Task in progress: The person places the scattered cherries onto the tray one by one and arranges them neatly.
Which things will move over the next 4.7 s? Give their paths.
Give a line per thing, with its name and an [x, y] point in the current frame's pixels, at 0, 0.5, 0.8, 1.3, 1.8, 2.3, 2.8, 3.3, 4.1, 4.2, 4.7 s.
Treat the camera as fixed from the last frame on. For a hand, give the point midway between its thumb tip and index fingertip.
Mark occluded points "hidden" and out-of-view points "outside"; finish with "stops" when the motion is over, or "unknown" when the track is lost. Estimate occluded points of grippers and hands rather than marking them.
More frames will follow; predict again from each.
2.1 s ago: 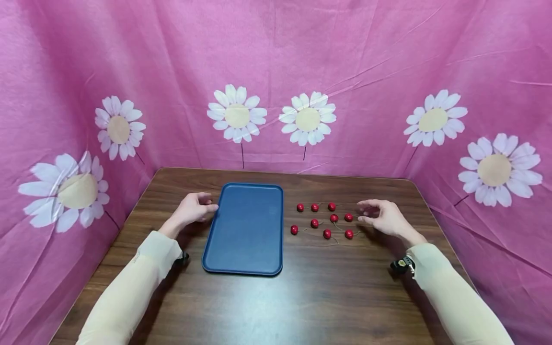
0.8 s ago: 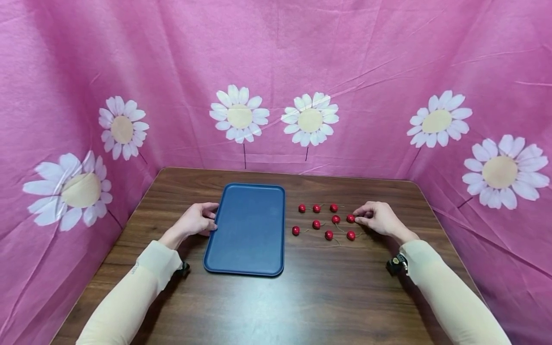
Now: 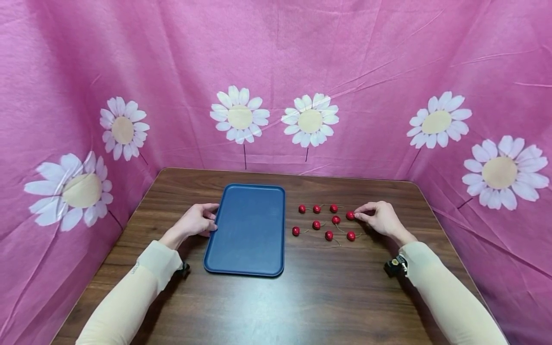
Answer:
red cherry: [350, 216] [345, 207] [334, 199] [316, 194] [291, 194] [267, 196] [248, 198] [236, 199] stops
right hand: [362, 216] [357, 207] [347, 200] [327, 194] [301, 194] [275, 196] [254, 198] [242, 198] [240, 202] stops

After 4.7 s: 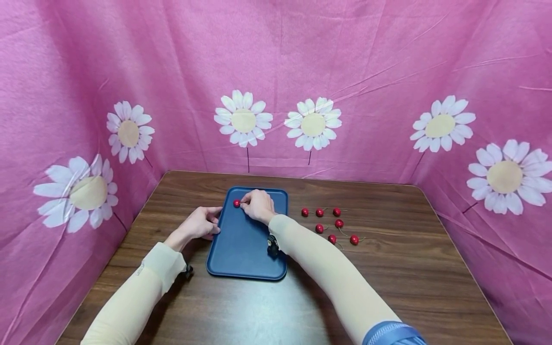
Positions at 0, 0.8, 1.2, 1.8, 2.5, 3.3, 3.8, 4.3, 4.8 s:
right hand: [243, 205] [247, 201] [265, 200] [300, 207] [344, 218] [367, 240] stops

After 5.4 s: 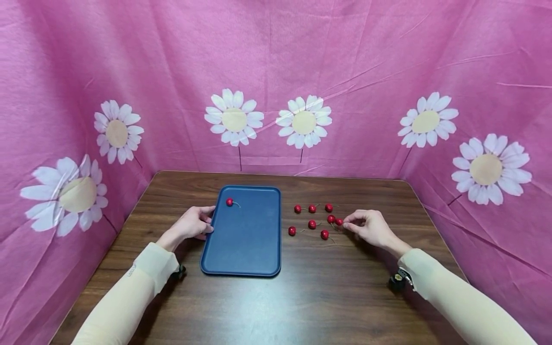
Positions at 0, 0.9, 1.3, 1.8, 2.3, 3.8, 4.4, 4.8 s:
red cherry: [339, 222] [302, 202] [290, 200] [271, 198] [256, 202] [247, 204] stops
right hand: [351, 227] [313, 206] [301, 204] [280, 201] [264, 205] [256, 208] [260, 206] [280, 210]

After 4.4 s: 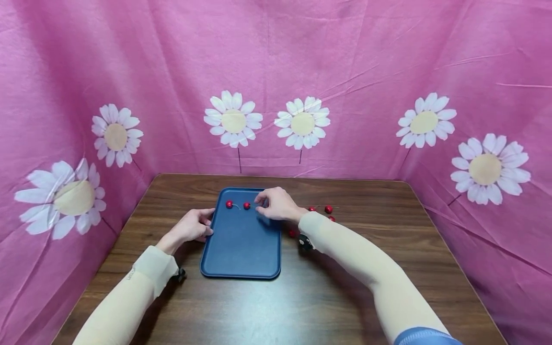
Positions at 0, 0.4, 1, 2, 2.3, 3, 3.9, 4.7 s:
right hand: [260, 207] [280, 211] [314, 210] [341, 229] [340, 227] [339, 225] [339, 226] [346, 229]

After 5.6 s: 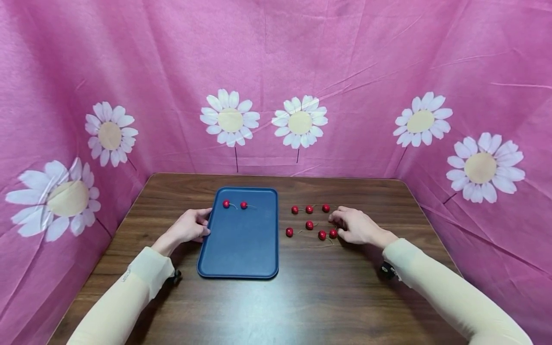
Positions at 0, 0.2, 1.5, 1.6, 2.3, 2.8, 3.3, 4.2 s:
red cherry: [333, 234] [333, 234] [326, 214] [323, 212] [287, 201] [268, 201] [261, 206] [262, 206]
right hand: [342, 228] [339, 232] [337, 219] [334, 217] [297, 204] [276, 203] [270, 207] [271, 207]

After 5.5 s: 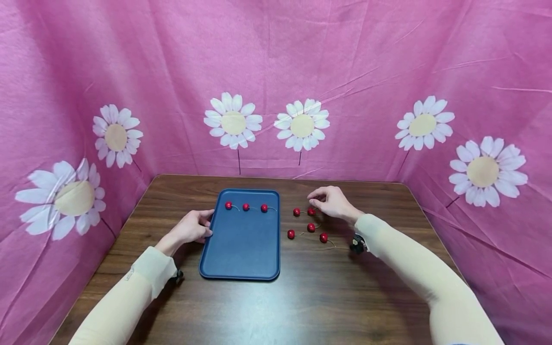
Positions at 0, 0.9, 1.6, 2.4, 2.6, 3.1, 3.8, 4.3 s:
red cherry: [328, 209] [328, 209] [327, 211] [326, 209] [324, 208] [310, 202] [269, 203] [239, 215]
right hand: [315, 201] [339, 211] [338, 214] [337, 212] [335, 211] [321, 207] [278, 206] [247, 218]

